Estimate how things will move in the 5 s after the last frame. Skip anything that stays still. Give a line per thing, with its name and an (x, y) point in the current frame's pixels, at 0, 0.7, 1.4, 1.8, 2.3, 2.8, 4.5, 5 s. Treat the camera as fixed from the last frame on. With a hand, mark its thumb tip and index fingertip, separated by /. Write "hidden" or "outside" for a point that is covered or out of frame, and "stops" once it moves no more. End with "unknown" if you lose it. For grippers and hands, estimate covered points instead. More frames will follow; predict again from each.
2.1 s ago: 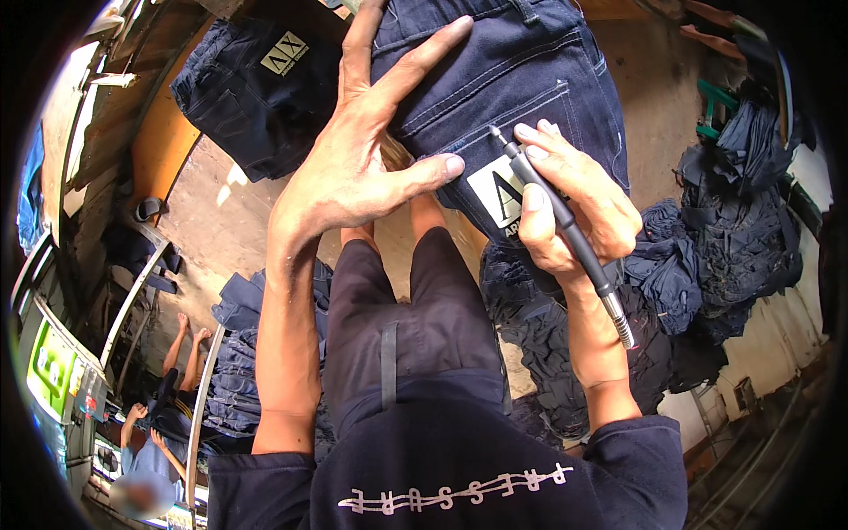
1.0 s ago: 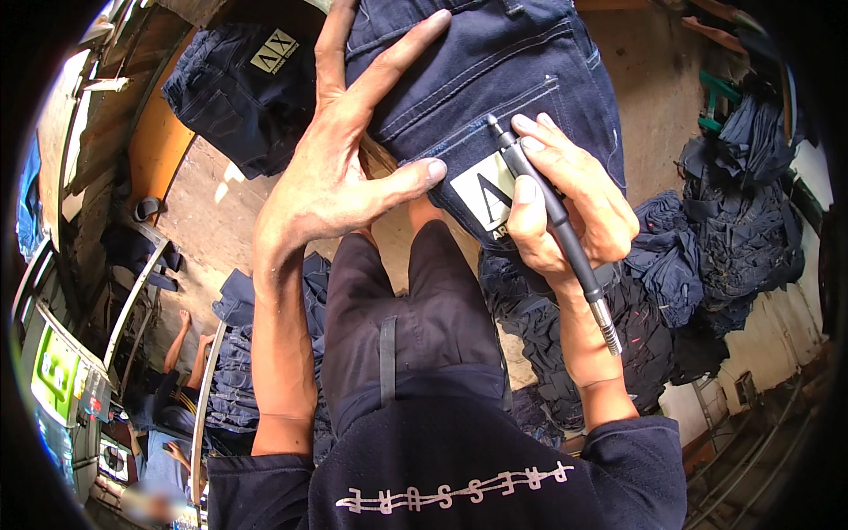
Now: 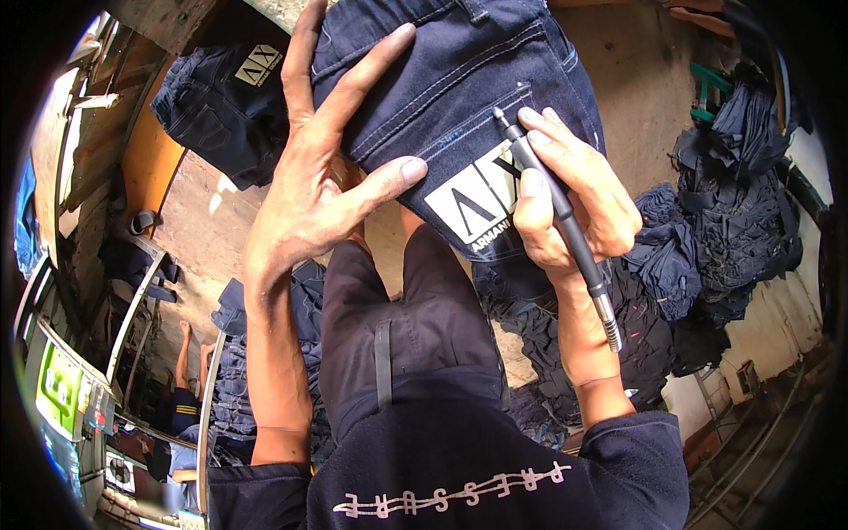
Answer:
navy denim shorts with white logo: (464, 119) (461, 125) (500, 170) (594, 272) (509, 153) (473, 105) (457, 131) (451, 114)
black rotary tool handpiece on flexible shaft: (558, 209) (561, 216) (604, 260) (672, 281) (537, 249) (514, 215) (546, 193) (537, 168)
left hand: (447, 162)/(405, 26) (431, 176)/(407, 40) (355, 103)/(312, 53) (612, 203)/(603, 178) outside (425, 176)/(447, 55) (437, 172)/(430, 25) (429, 161)/(419, 18)
right hand: (535, 170)/(538, 128) (553, 175)/(554, 131) (597, 223)/(616, 220) (679, 260)/(688, 260) (483, 239)/(507, 222) (461, 173)/(456, 134) (507, 153)/(495, 108) (498, 129)/(488, 88)

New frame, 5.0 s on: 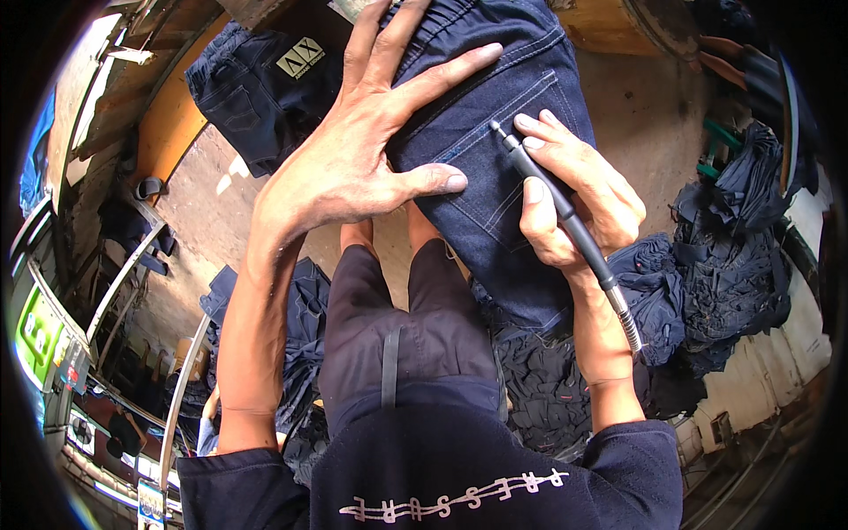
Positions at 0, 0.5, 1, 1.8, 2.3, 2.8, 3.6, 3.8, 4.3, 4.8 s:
navy denim shorts with white logo: (497, 152) hidden hidden hidden (501, 146) (473, 111) (424, 223) (311, 161) (269, 89) (269, 89)
black rotary tool handpiece on flexible shaft: (562, 212) (560, 215) (587, 191) (594, 184) (656, 180) (590, 274) (528, 365) (516, 367) (490, 393) (516, 338)
right hand: (535, 174)/(533, 137) (535, 181)/(529, 144) (563, 155)/(560, 117) (566, 147)/(561, 108) (659, 163)/(644, 129) (604, 259)/(615, 253) (533, 347)/(539, 346) (518, 342)/(526, 339) (495, 368)/(504, 364) (532, 311)/(549, 323)

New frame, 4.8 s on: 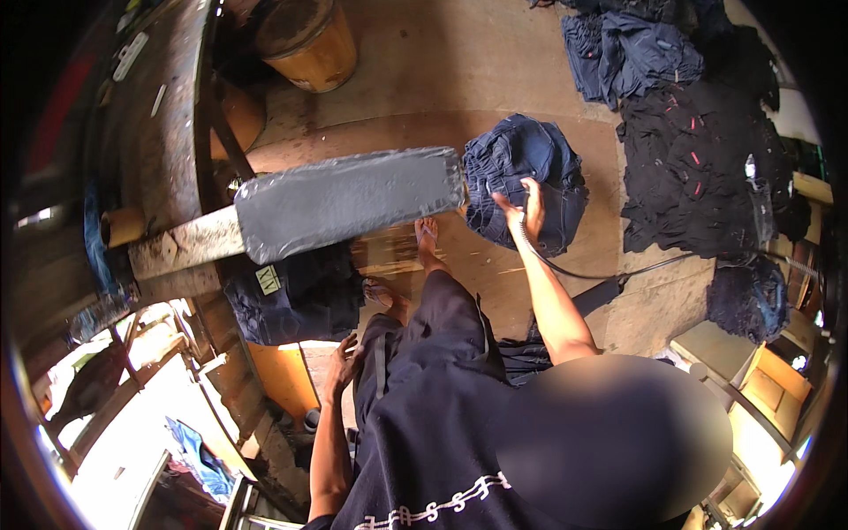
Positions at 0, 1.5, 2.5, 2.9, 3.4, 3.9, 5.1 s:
black rotary tool handpiece on flexible shaft: (525, 219) (376, 170) (368, 164) (367, 169) (359, 166) (395, 144) (403, 161)
navy denim shorts with elastic waistband: (523, 179) (330, 196) (297, 210) (301, 217) stops
small pale stone block: hidden hidden hidden hidden (197, 222) (257, 205) (270, 207)
left hand: (361, 346)/(354, 334) (339, 212)/(313, 178) (182, 241)/(164, 245) (188, 235)/(176, 248) (207, 221)/(192, 216) (267, 208)/(249, 204) (294, 208)/(274, 188)
right hand: (502, 195)/(525, 182) (347, 172)/(353, 150) (338, 163)/(354, 143) (337, 161)/(353, 142) (336, 160)/(348, 146) (372, 121)/(360, 123) (376, 133)/(369, 128)

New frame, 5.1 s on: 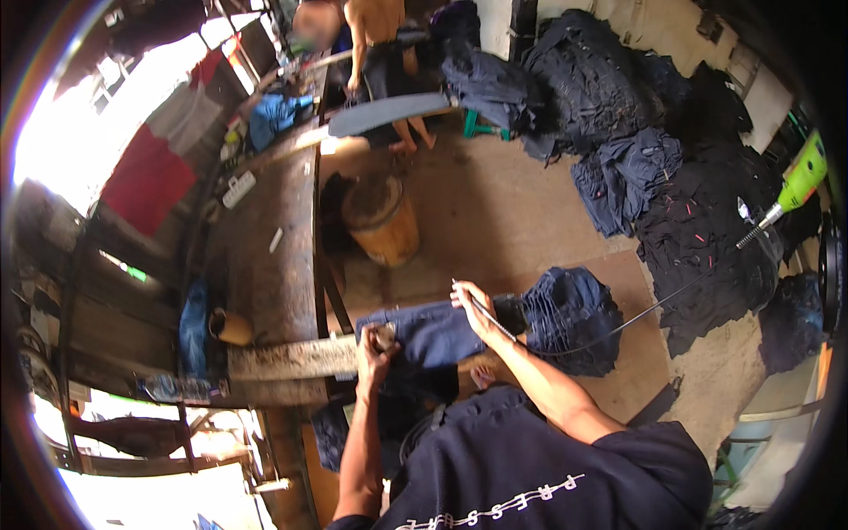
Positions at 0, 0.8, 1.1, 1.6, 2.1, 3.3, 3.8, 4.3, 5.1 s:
black rotary tool handpiece on flexible shaft: (480, 307) (475, 322) (472, 339) (412, 314) (411, 351) (411, 355) (409, 366) (394, 382) (428, 359)
left hand: (399, 344)/(383, 328) (454, 319)/(471, 312) (457, 331)/(465, 326) (405, 314)/(413, 308) (399, 351)/(402, 341) (402, 357)/(404, 345) (396, 367)/(397, 354) (377, 385)/(381, 373) (420, 366)/(419, 354)
right hand: (461, 288)/(454, 286) (464, 313)/(458, 288) (457, 341)/(460, 317) (806, 184)/(817, 186) (791, 145)/(787, 134) unknown

